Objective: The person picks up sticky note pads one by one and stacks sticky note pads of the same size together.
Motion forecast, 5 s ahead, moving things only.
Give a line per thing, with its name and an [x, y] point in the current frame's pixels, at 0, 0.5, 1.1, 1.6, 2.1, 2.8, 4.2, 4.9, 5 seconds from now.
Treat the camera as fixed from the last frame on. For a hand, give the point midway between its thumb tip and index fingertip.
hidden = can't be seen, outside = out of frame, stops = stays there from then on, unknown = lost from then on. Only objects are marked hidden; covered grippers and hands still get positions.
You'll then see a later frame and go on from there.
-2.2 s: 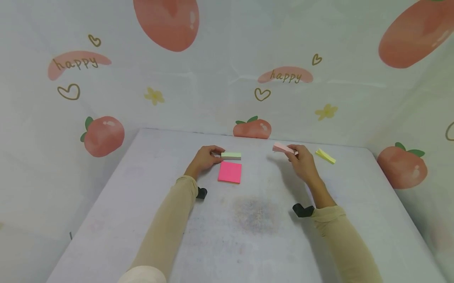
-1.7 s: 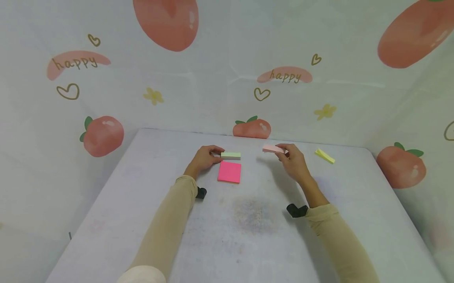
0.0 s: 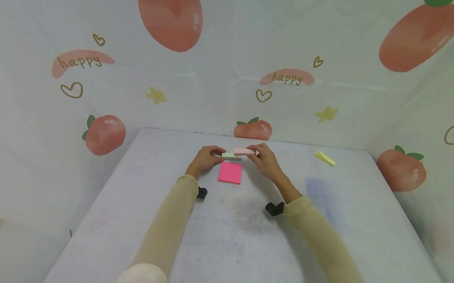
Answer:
narrow light pink sticky note pad: [245, 152] [237, 152] [230, 149] [227, 149] [227, 151] [231, 153] stops
right hand: [244, 153] [238, 153] [231, 149] [228, 150] [227, 151] [231, 153] [236, 157] stops

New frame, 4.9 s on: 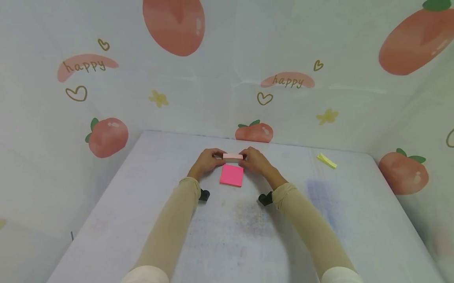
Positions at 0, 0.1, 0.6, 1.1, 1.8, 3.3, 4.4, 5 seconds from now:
right hand: [237, 160] [237, 160] [243, 151] [245, 151] unknown

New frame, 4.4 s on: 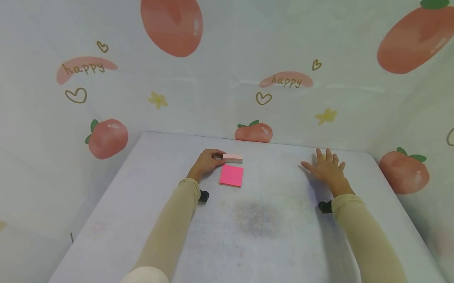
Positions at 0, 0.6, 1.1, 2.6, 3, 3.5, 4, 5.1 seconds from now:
narrow yellow sticky note pad: [326, 161] [326, 161] [326, 161] [319, 159] [314, 155] [308, 152] [302, 151] [285, 151]
right hand: [310, 156] [318, 158] [324, 159] [323, 162] [316, 159] [309, 157] [305, 154] [286, 151]

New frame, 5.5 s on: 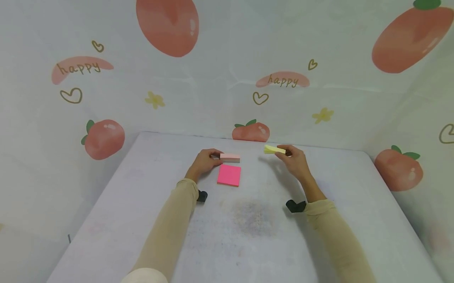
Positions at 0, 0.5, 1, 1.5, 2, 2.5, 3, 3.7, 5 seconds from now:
narrow yellow sticky note pad: [275, 149] [266, 150] [259, 151] [251, 150] [243, 151] [237, 154] [232, 153] stops
right hand: [276, 150] [266, 151] [259, 151] [252, 151] [243, 152] [237, 154] [232, 153] [230, 155] [234, 157]

